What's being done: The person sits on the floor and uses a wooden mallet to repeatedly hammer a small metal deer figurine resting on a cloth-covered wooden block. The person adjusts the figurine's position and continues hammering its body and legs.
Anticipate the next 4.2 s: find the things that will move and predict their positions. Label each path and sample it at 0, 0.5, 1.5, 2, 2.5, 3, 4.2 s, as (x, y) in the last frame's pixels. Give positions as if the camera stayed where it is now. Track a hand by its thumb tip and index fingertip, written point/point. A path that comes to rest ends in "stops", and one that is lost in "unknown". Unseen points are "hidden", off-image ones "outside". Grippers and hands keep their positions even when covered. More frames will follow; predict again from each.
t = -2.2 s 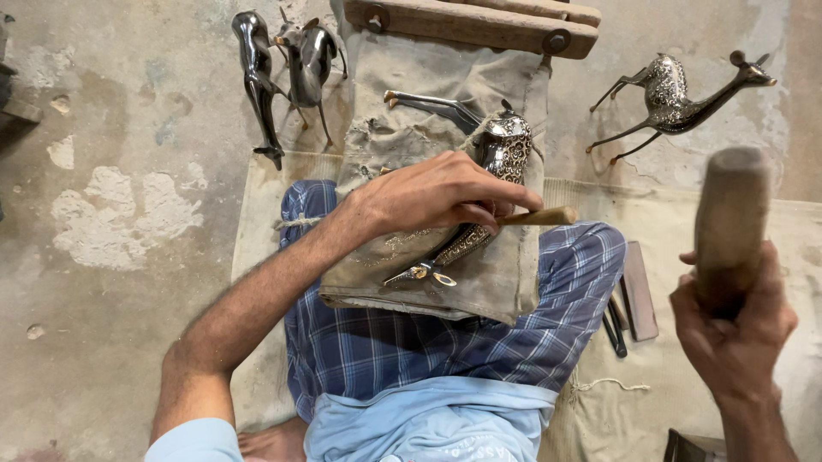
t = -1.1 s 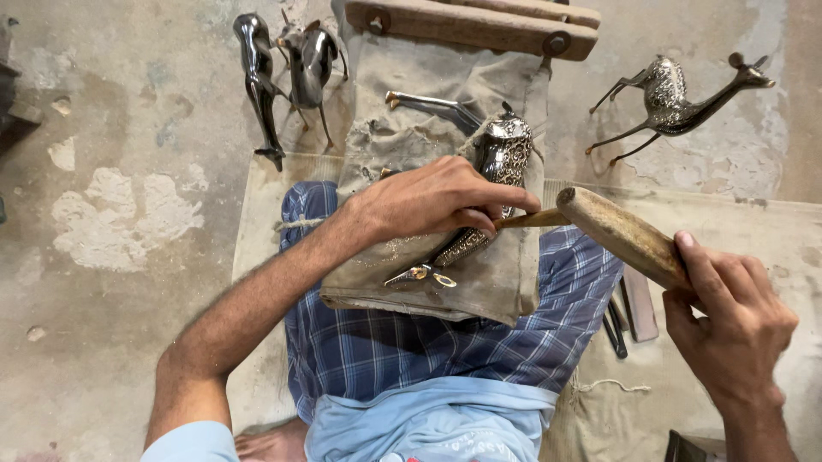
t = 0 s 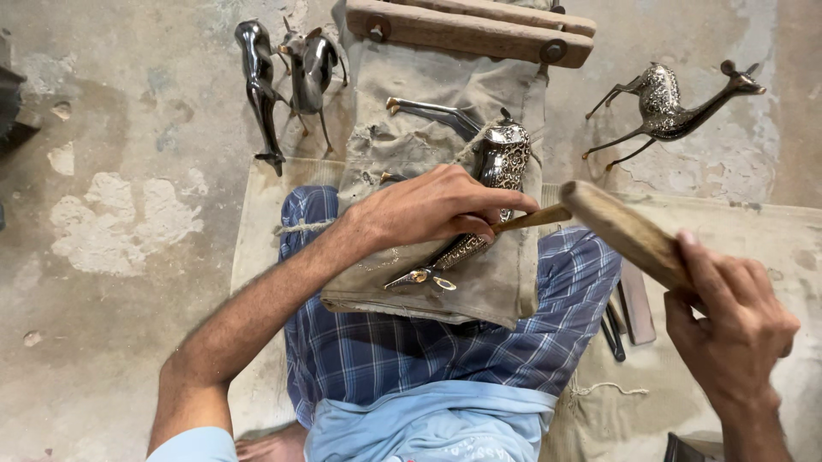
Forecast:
wooden mallet: (632, 239) (641, 241) (698, 237) (682, 236) (681, 237) (670, 241) (657, 243)
left hand: (490, 234)/(537, 204) (490, 240)/(538, 207) (488, 241)/(534, 208) (485, 241)/(532, 210) (483, 242)/(529, 211) (479, 242)/(526, 212) (476, 248)/(522, 213)
right hand: (677, 282)/(693, 235) (680, 285)/(700, 241) (670, 286)/(693, 250) (665, 289)/(683, 241) (661, 287)/(679, 240) (659, 289)/(674, 240) (650, 297)/(685, 240)

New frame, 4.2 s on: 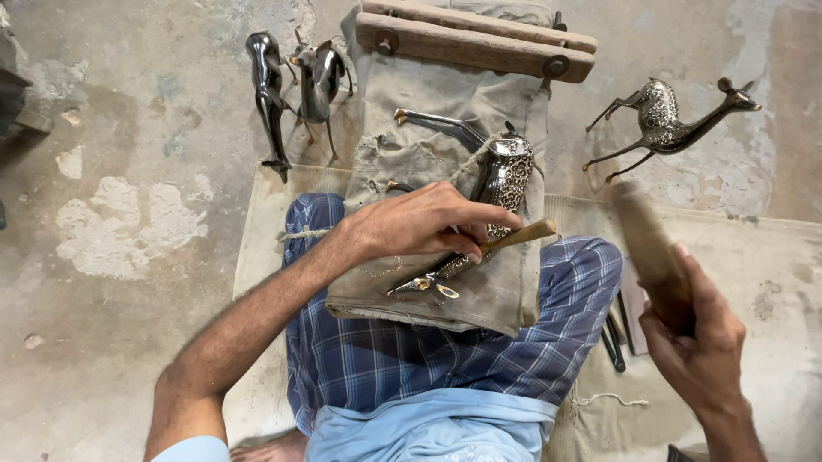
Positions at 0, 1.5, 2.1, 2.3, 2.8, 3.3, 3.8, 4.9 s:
wooden mallet: (654, 254) (650, 254) (656, 242) (649, 247) (651, 250) (651, 251) (627, 250) (634, 234)
small brass-colored chisel: (518, 237) (512, 236) (510, 233) (510, 236) (510, 238) (506, 236) (534, 193) (544, 196)
left hand: (476, 256)/(522, 222) (472, 261)/(514, 227) (473, 262)/(509, 219) (473, 262)/(510, 221) (471, 265)/(508, 227) (470, 265)/(506, 223) (500, 217)/(540, 173) (501, 215)/(544, 183)
right hand: (647, 307)/(681, 252) (647, 308)/(682, 255) (644, 310)/(666, 253) (644, 302)/(675, 246) (641, 301)/(676, 245) (633, 304)/(664, 249) (641, 312)/(660, 247) (662, 291)/(689, 240)

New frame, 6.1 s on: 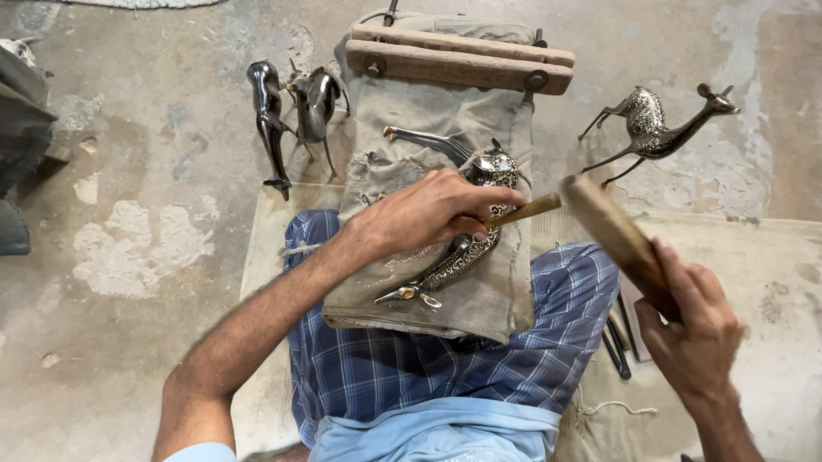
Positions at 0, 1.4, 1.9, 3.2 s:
wooden mallet: (622, 244) (635, 240) (649, 224) (619, 233)
small brass-colored chisel: (524, 212) (517, 208) (512, 205) (504, 205)
left hand: (483, 230)/(523, 201) (477, 233)/(516, 196) (473, 232)/(514, 193) (467, 234)/(506, 193)
right hand: (640, 295)/(665, 244) (638, 288)/(672, 236) (631, 290)/(656, 235) (627, 284)/(655, 229)

